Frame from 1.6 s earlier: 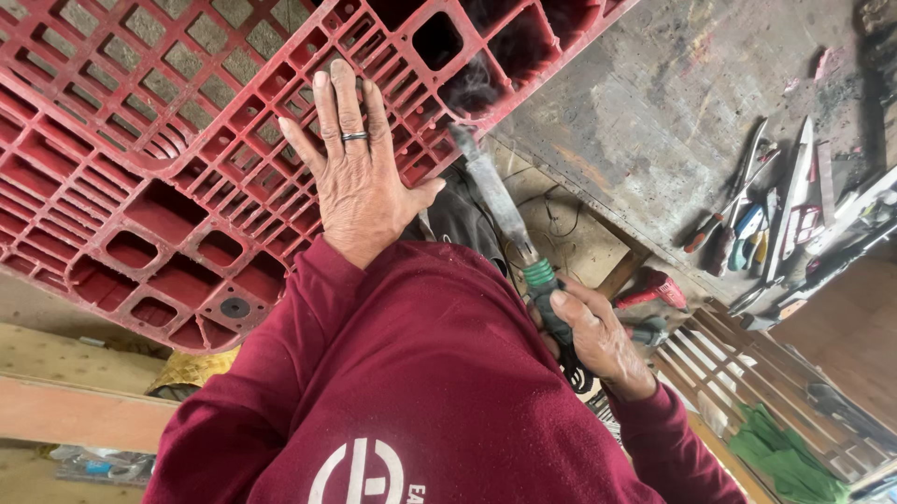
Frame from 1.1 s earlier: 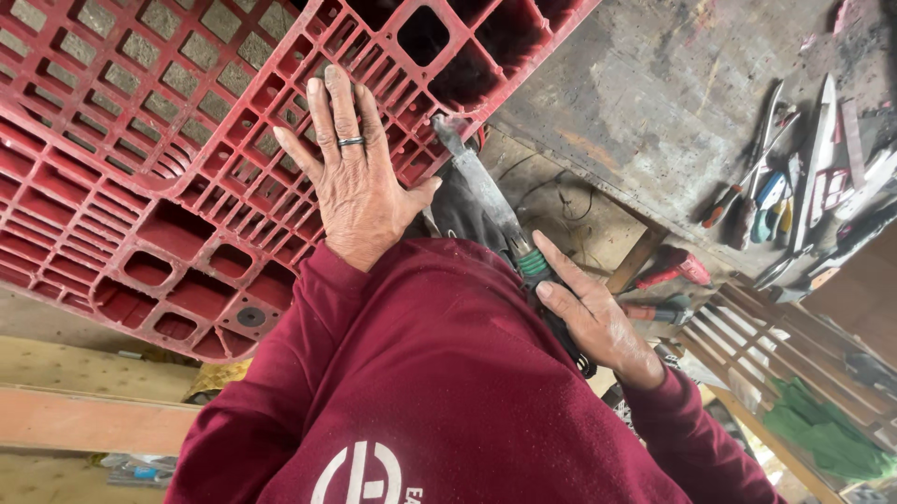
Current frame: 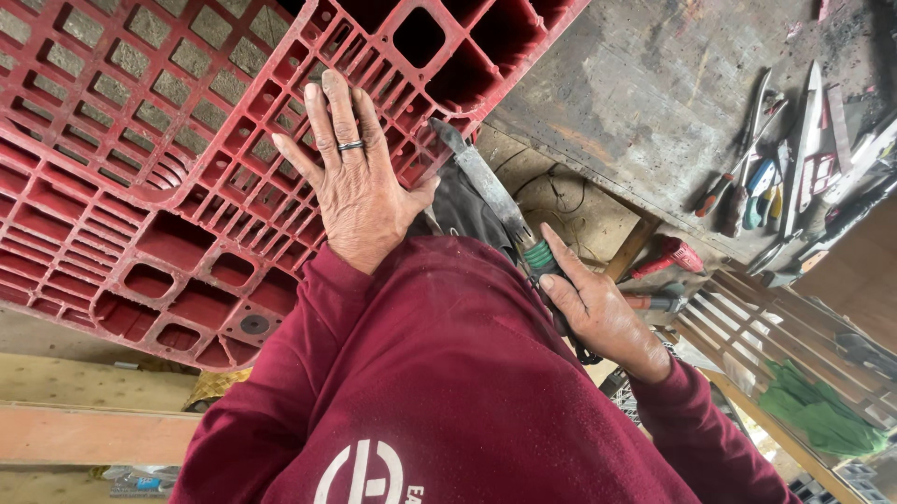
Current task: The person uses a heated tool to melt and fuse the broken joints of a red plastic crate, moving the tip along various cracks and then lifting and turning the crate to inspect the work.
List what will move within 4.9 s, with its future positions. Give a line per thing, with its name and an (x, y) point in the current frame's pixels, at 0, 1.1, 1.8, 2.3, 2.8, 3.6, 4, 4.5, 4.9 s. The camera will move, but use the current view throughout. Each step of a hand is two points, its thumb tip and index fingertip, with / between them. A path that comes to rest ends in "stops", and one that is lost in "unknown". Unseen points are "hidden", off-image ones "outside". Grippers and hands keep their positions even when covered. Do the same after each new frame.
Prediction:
soldering iron with green and black handle: (524, 239) (551, 225) (556, 219) (566, 251) (516, 250) (553, 230) (552, 242) stops
right hand: (545, 278)/(547, 224) (616, 285)/(578, 237) (611, 260)/(587, 215) (572, 320)/(580, 264) (553, 296)/(542, 281) (567, 298)/(573, 234) (564, 313)/(573, 247) stops

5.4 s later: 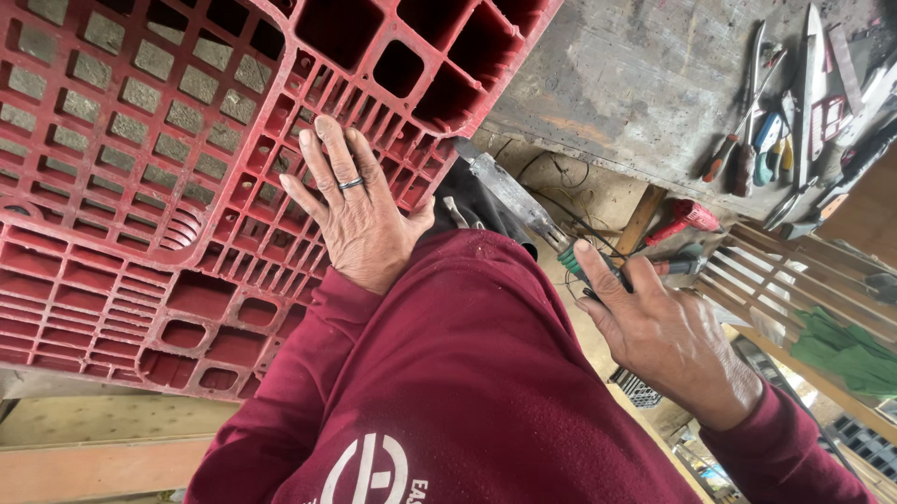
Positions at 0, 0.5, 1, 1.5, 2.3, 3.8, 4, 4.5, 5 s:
soldering iron with green and black handle: (558, 242) (564, 241) (559, 233) (561, 234) (597, 235) (597, 217) (597, 216) (584, 222) (586, 220)
left hand: (438, 201)/(343, 129) (440, 197)/(344, 129) (439, 200)/(345, 132) (437, 197)/(343, 133) (435, 198)/(344, 136) (462, 166)/(365, 115) (460, 166)/(366, 110) (462, 165)/(367, 107) (470, 171)/(377, 119)
right hand: (582, 310)/(578, 240) (587, 312)/(591, 237) (583, 301)/(583, 231) (583, 303)/(582, 227) (623, 283)/(624, 237) (634, 268)/(629, 206) (628, 263)/(622, 199) (615, 260)/(621, 197) (611, 255)/(609, 214)

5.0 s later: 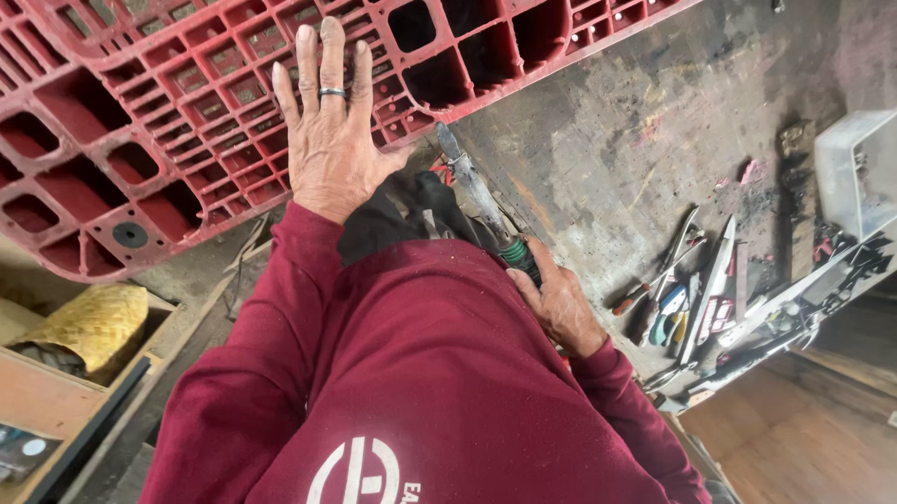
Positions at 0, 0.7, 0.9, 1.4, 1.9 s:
left hand: (422, 144)/(355, 46) (417, 151)/(366, 51) (417, 151)/(366, 50) (412, 150)/(361, 43) (426, 136)/(358, 27)

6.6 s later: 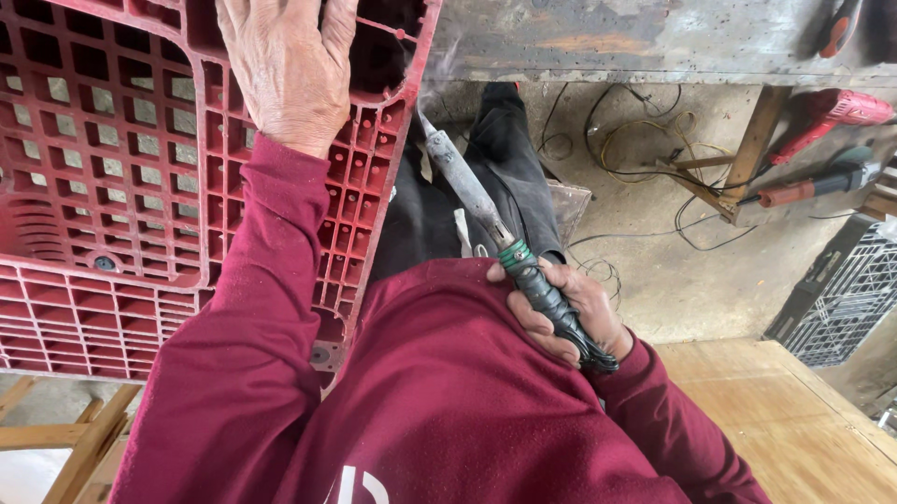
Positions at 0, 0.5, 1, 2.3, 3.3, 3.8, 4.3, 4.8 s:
soldering iron with green and black handle: (503, 238) (517, 241) (534, 233) (460, 162) (460, 163) (419, 185) (454, 172) (449, 176)
right hand: (548, 256)/(495, 274) (549, 273)/(522, 267) (568, 266)/(554, 223) (519, 223)/(499, 130) (497, 225)/(516, 133) (480, 245)/(431, 147) (506, 229)/(487, 120) (513, 241)/(469, 141)

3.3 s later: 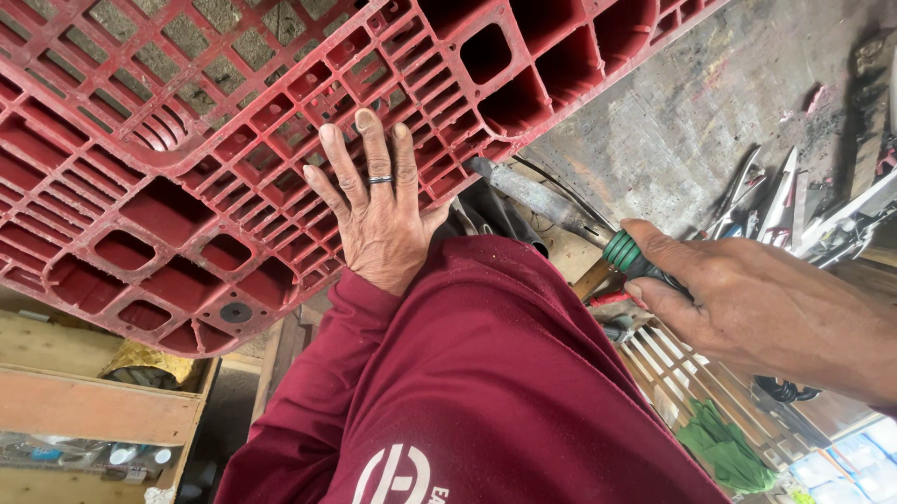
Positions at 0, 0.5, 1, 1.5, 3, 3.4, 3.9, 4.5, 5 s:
soldering iron with green and black handle: (598, 235) (590, 239) (600, 241) (599, 242) (594, 244) (595, 244) (597, 242) (580, 246) (597, 223)
left hand: (458, 197)/(395, 125) (454, 195)/(383, 121) (458, 199)/(389, 122) (461, 197)/(390, 120) (463, 198)/(394, 122) (461, 200)/(396, 124) (459, 201)/(396, 125) (453, 185)/(379, 104) (448, 185)/(397, 101)
right hand: (635, 298)/(640, 239) (625, 306)/(618, 222) (637, 303)/(639, 224) (638, 312)/(626, 230) (626, 317)/(621, 230) (618, 309)/(626, 237) (621, 310)/(626, 236) (645, 317)/(606, 277) (666, 284)/(639, 225)

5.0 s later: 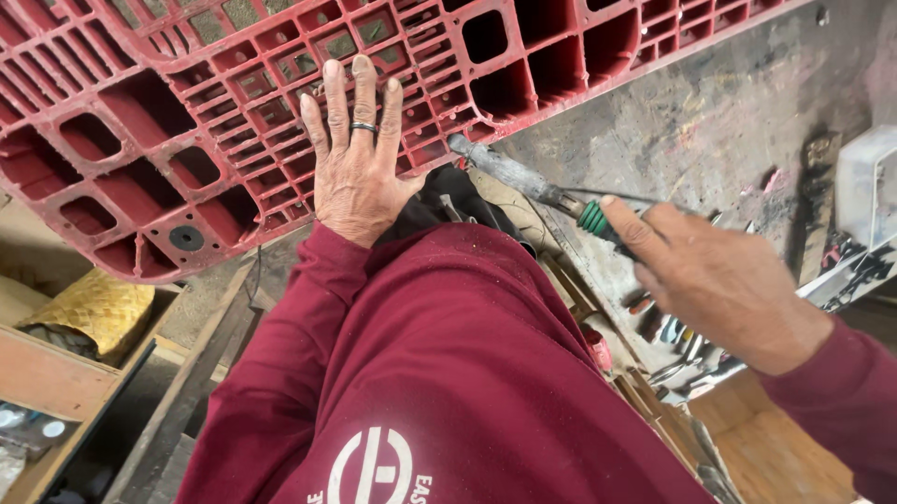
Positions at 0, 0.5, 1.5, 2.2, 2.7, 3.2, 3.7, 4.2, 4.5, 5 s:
soldering iron with green and black handle: (575, 207) (573, 169) (533, 250) (490, 291) (488, 291) (498, 319) (481, 313) (536, 237) (380, 132) (351, 237)
left hand: (435, 168)/(391, 77) (429, 180)/(392, 86) (398, 154)/(361, 86) (432, 96)/(445, 62) (439, 100)/(455, 61) (447, 98)/(463, 55) (451, 108)/(463, 62) (474, 285)/(448, 284) (422, 216)/(407, 187) (344, 287)/(316, 265)
right hand: (639, 268)/(613, 209) (717, 194)/(622, 168) (563, 307)/(561, 259) (508, 340)/(502, 307) (500, 346)/(494, 317) (494, 381)/(525, 330) (473, 378)/(512, 322) (511, 343)/(565, 273) (384, 288)/(432, 193) outside

